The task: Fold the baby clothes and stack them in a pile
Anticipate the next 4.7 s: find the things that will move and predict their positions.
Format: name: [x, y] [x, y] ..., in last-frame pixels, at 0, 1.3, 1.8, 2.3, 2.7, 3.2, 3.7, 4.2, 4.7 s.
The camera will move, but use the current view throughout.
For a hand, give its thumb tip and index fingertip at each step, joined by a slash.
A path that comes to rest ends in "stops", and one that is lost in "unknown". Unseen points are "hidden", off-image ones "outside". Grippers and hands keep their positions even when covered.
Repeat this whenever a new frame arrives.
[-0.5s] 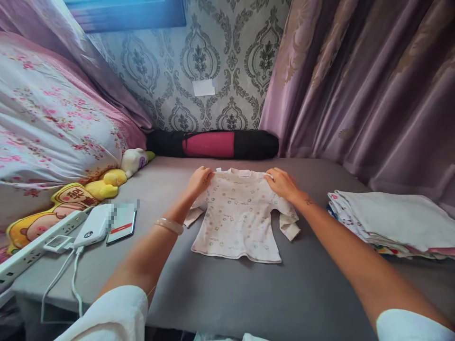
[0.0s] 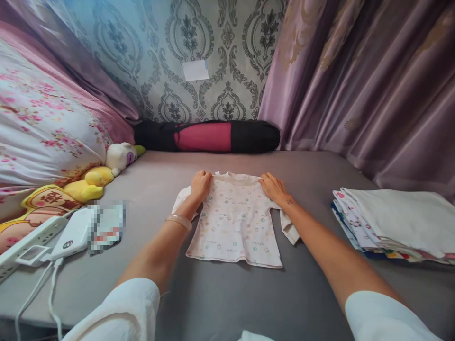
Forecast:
left hand: [212, 177]/[211, 178] [211, 178]/[205, 183] [186, 196]/[184, 198] [183, 180]/[179, 182] [182, 177]/[180, 178] [224, 193]/[226, 187] [226, 193]/[225, 185] [227, 194]/[227, 190] [281, 261]/[275, 250]
right hand: [261, 180]/[260, 181] [257, 176]/[258, 182] [282, 197]/[281, 199] [280, 200]/[281, 203] [278, 201]/[277, 199] [281, 186]/[280, 187] [291, 188]/[295, 191] [306, 201]/[306, 201] [268, 184]/[266, 180]

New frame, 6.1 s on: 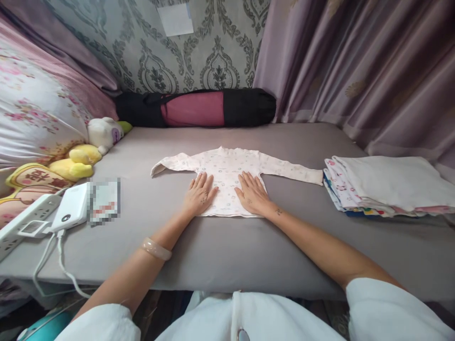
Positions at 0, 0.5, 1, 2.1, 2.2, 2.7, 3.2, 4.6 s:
left hand: [216, 189]/[212, 177] [211, 189]/[208, 179] [241, 200]/[233, 184] [226, 187]/[216, 176] [223, 186]/[212, 175] [222, 186]/[210, 176] [230, 192]/[226, 180] [262, 169]/[259, 156]
right hand: [236, 188]/[238, 176] [244, 190]/[245, 179] [234, 169]/[236, 161] [232, 147]/[232, 144] [226, 148]/[224, 145] [225, 151]/[222, 150] [274, 158]/[271, 155] [298, 133]/[300, 140]

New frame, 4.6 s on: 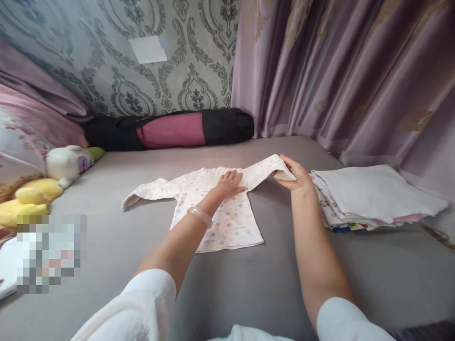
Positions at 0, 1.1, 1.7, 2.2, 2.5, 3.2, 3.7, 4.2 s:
left hand: [246, 188]/[242, 174] [211, 176]/[211, 173] [197, 173]/[201, 176] [196, 177]/[195, 174] [193, 180]/[189, 170] [194, 183]/[194, 172] [195, 184]/[195, 171] [196, 184]/[201, 180]
right hand: [275, 152]/[278, 158] [248, 161]/[249, 156] [204, 176]/[204, 172] [207, 176]/[205, 172] [201, 184]/[202, 176] [226, 180]/[230, 173] [246, 193]/[247, 194] [250, 192]/[245, 188]

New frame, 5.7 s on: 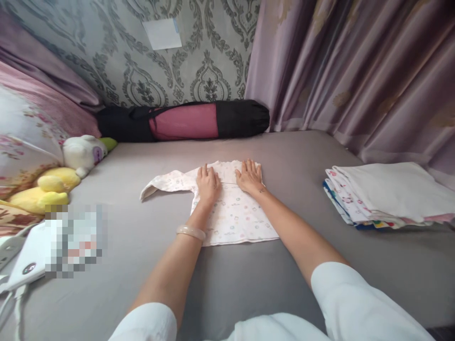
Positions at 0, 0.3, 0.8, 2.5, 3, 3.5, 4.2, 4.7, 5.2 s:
left hand: [215, 175]/[214, 169] [223, 176]/[217, 169] [225, 177]/[219, 168] [156, 178]/[157, 181] [156, 171]/[153, 176] [134, 164]/[137, 157] [188, 150]/[189, 148] [238, 167]/[236, 163] [212, 176]/[212, 166]
right hand: [238, 170]/[244, 162] [238, 170]/[244, 163] [230, 171]/[233, 162] [207, 173]/[213, 164] [204, 174]/[205, 164] [193, 178]/[198, 169] [231, 165]/[225, 164] [245, 164]/[236, 167] [242, 171]/[241, 164]

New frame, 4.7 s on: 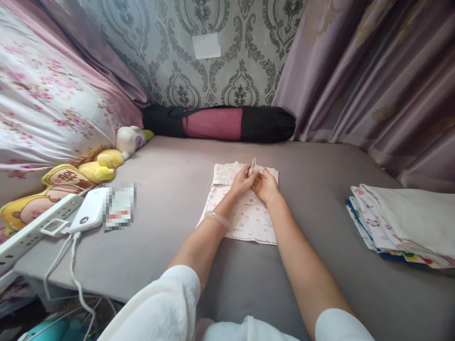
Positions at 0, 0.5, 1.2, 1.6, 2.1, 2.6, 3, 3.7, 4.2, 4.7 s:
left hand: [256, 169]/[254, 166] [230, 175]/[231, 166] [230, 174]/[228, 167] [243, 177]/[241, 170] [239, 175]/[233, 168] [235, 173]/[225, 168] [236, 174]/[224, 168] [236, 186]/[231, 175] [238, 212]/[236, 196] [237, 225]/[237, 208]
right hand: [263, 168]/[254, 170] [259, 175]/[259, 168] [268, 177]/[272, 165] [246, 181]/[245, 173] [251, 180]/[254, 171] [259, 178]/[265, 171] unknown

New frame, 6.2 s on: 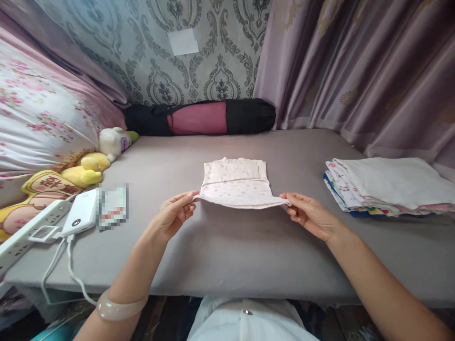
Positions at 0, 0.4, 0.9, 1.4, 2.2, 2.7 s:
pale pink patterned long-sleeve baby shirt: [237, 186] [236, 178] [237, 173] stops
left hand: [196, 195]/[198, 194] [198, 172]/[203, 171] [206, 161]/[207, 162] [206, 161]/[208, 162] [209, 160]/[208, 159] [231, 171]/[235, 163]
right hand: [285, 196]/[281, 198] [279, 175]/[273, 170] [268, 165]/[265, 159] [264, 163]/[261, 159] [259, 166]/[262, 160] [235, 170]/[231, 162]

